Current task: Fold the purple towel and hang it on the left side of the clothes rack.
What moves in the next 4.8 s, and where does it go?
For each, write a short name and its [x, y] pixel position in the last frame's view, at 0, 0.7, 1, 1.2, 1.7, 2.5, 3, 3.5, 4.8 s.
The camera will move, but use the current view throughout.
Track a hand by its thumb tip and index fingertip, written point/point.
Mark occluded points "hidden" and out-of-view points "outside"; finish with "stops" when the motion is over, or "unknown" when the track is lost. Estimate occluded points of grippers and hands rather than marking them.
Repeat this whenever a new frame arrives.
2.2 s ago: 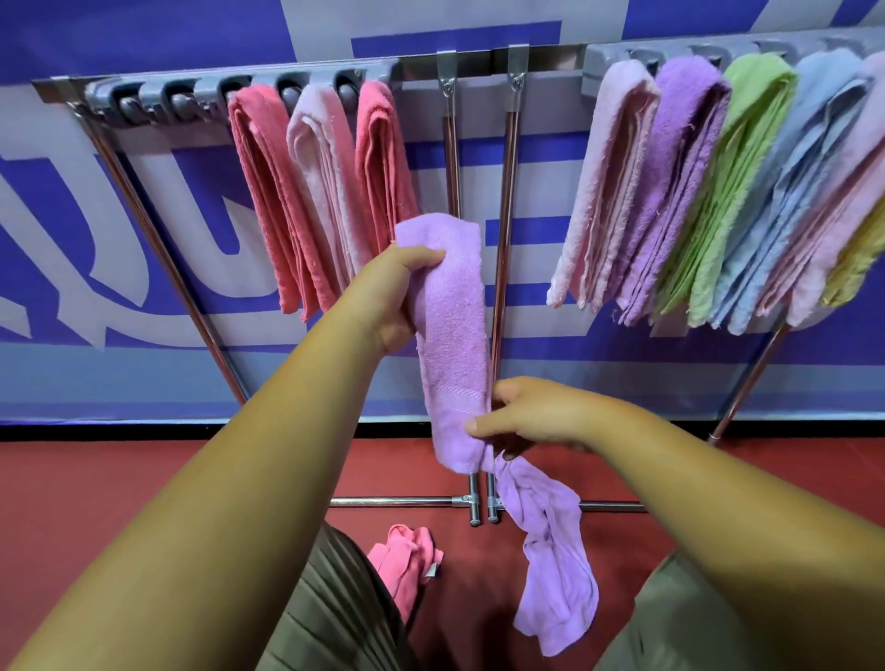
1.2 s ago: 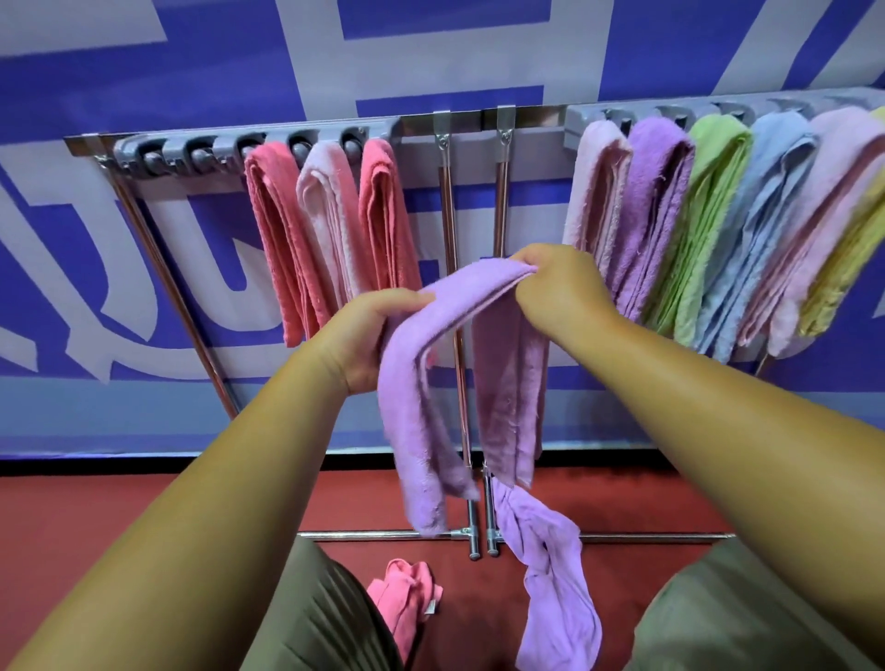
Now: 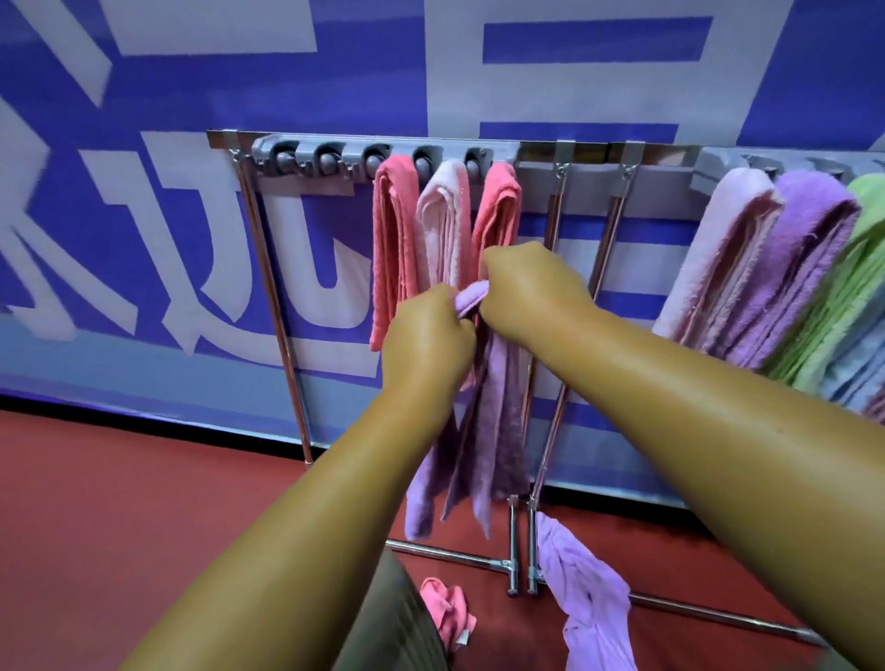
purple towel: [484, 408] [299, 349] [326, 274] [331, 252] [348, 224] [339, 238] [340, 234] [338, 240] [380, 341]
left hand: [445, 321]/[452, 325] [309, 275]/[319, 267] [277, 191]/[279, 198] [279, 160]/[286, 169] [286, 119]/[296, 116] [325, 211]/[323, 212] [346, 266]/[331, 273] [309, 299]/[308, 292] [505, 520]/[510, 537]
right hand: [500, 289]/[495, 282] [376, 247]/[380, 254] [345, 187]/[359, 192] [357, 166]/[365, 169] [374, 143]/[372, 131] [369, 228]/[366, 224] [367, 319]/[363, 344] [347, 347]/[347, 306] [552, 535]/[548, 544]

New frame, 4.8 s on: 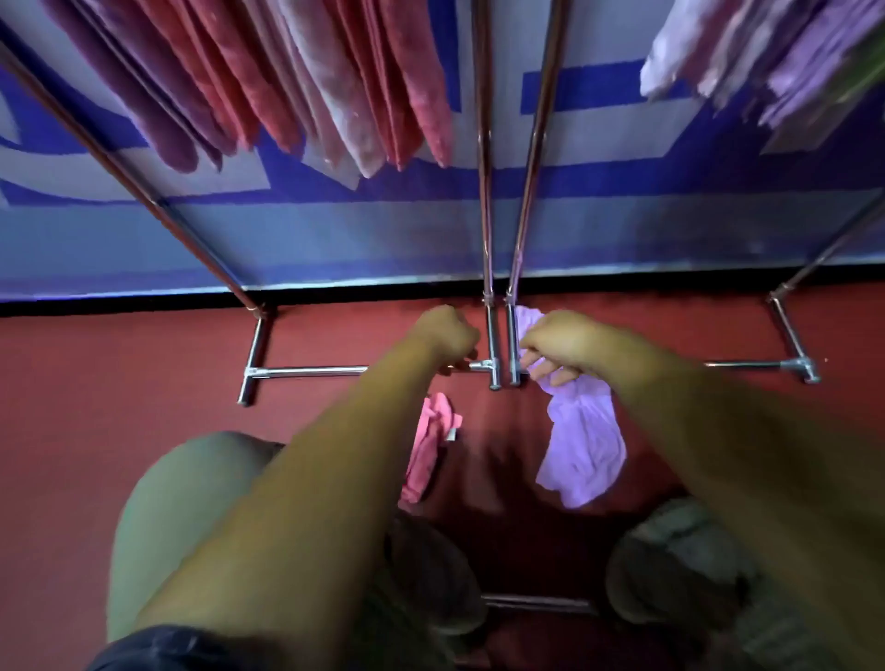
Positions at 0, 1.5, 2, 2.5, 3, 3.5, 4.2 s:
purple towel: [581, 422] [578, 380] [578, 372] [598, 337] [547, 404] [581, 331] [569, 372]
left hand: [467, 338]/[474, 356] [561, 455]/[567, 446] [532, 404]/[528, 403] [564, 236]/[556, 245] [557, 258]/[534, 288] [486, 306]/[459, 315] [529, 300]/[528, 307]
right hand: [526, 342]/[522, 353] [569, 457]/[566, 455] [529, 388]/[543, 389] [575, 243]/[633, 264] [567, 285]/[566, 290] [735, 235]/[717, 229] [573, 279]/[574, 308]

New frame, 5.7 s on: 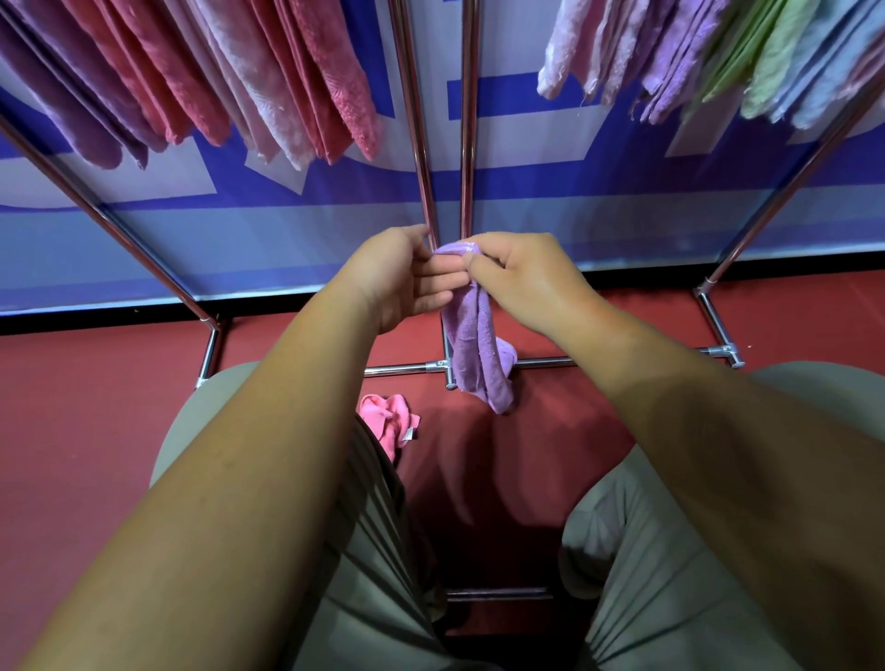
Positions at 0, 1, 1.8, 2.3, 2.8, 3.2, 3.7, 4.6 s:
purple towel: [474, 329] [515, 168] outside outside outside outside outside [437, 15]
left hand: [423, 260]/[442, 237] outside unknown
right hand: [475, 257]/[448, 256] outside unknown

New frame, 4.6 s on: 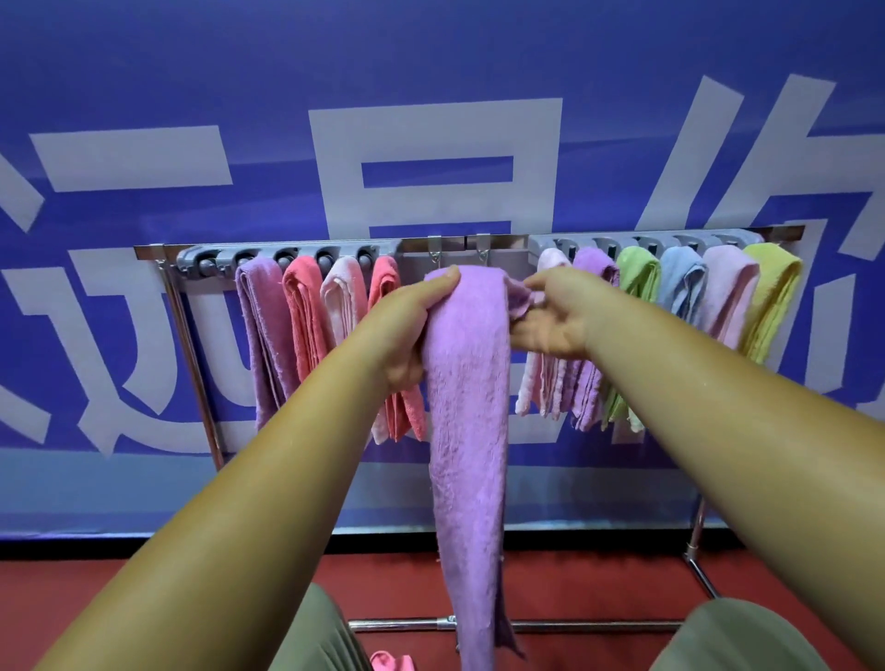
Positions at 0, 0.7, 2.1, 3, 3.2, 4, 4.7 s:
purple towel: [469, 429] [450, 418] [425, 373] [283, 423] [228, 418] [219, 348] [239, 349]
left hand: [459, 279]/[478, 295] [393, 293]/[399, 293] [386, 410]/[392, 406] [247, 327]/[251, 327] [210, 319]/[207, 324] [163, 275]/[173, 276] [186, 289]/[195, 284]
right hand: [523, 290]/[503, 303] [448, 351]/[434, 343] [451, 373]/[465, 359] [313, 332]/[317, 332] [278, 321]/[274, 320] [221, 254]/[215, 259] [216, 276]/[211, 272]

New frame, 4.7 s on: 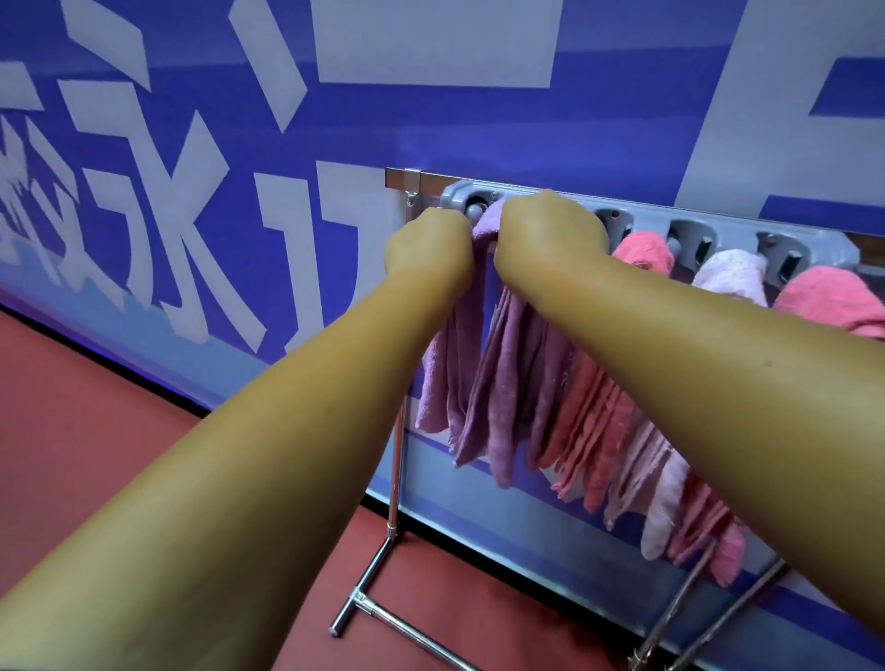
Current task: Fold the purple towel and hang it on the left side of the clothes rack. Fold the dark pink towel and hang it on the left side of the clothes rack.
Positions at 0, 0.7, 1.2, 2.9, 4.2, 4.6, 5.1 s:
purple towel: [484, 346] [487, 338] [529, 455] stops
left hand: [446, 246]/[455, 240] [455, 463]/[445, 473] [504, 650]/outside outside outside [663, 588]/[672, 605] [679, 629]/[674, 631]
right hand: [502, 240]/[490, 230] [515, 502]/[510, 512] outside outside outside outside outside

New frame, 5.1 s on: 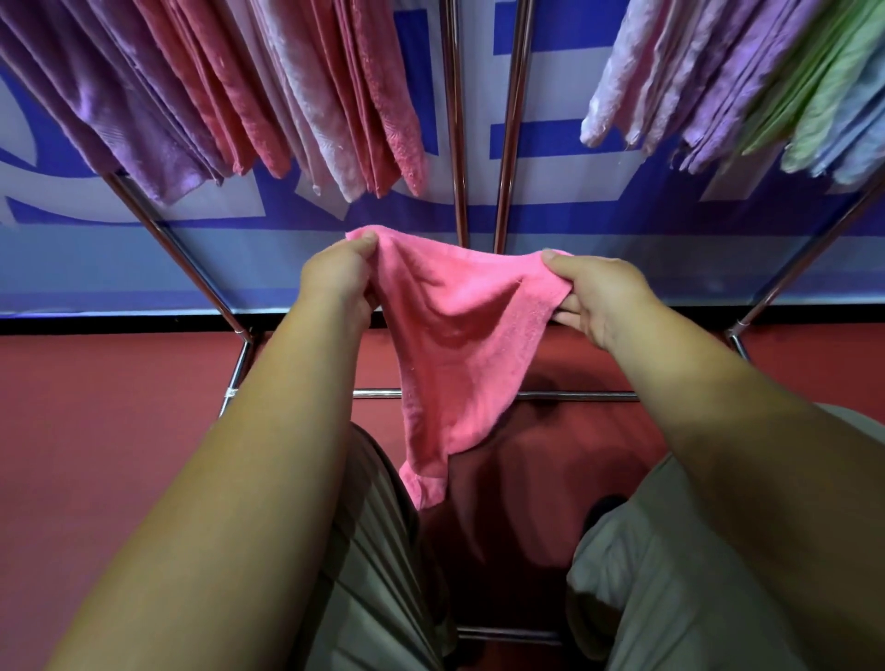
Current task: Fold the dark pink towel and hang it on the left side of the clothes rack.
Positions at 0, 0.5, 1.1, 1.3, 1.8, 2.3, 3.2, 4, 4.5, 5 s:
dark pink towel: [456, 339] [476, 384] [473, 383] [476, 385] [473, 382] [482, 386] [513, 211] hidden [436, 171] hidden
left hand: [377, 241]/[378, 247] [482, 285]/[493, 292] [479, 269]/[488, 284] [490, 282]/[499, 290] [487, 294]/[479, 269] [490, 325]/[489, 246] outside unknown
right hand: [539, 258]/[539, 261] [506, 294]/[493, 306] [497, 283]/[482, 293] [490, 282]/[477, 301] [492, 298]/[471, 285] [502, 292]/[485, 293] outside unknown

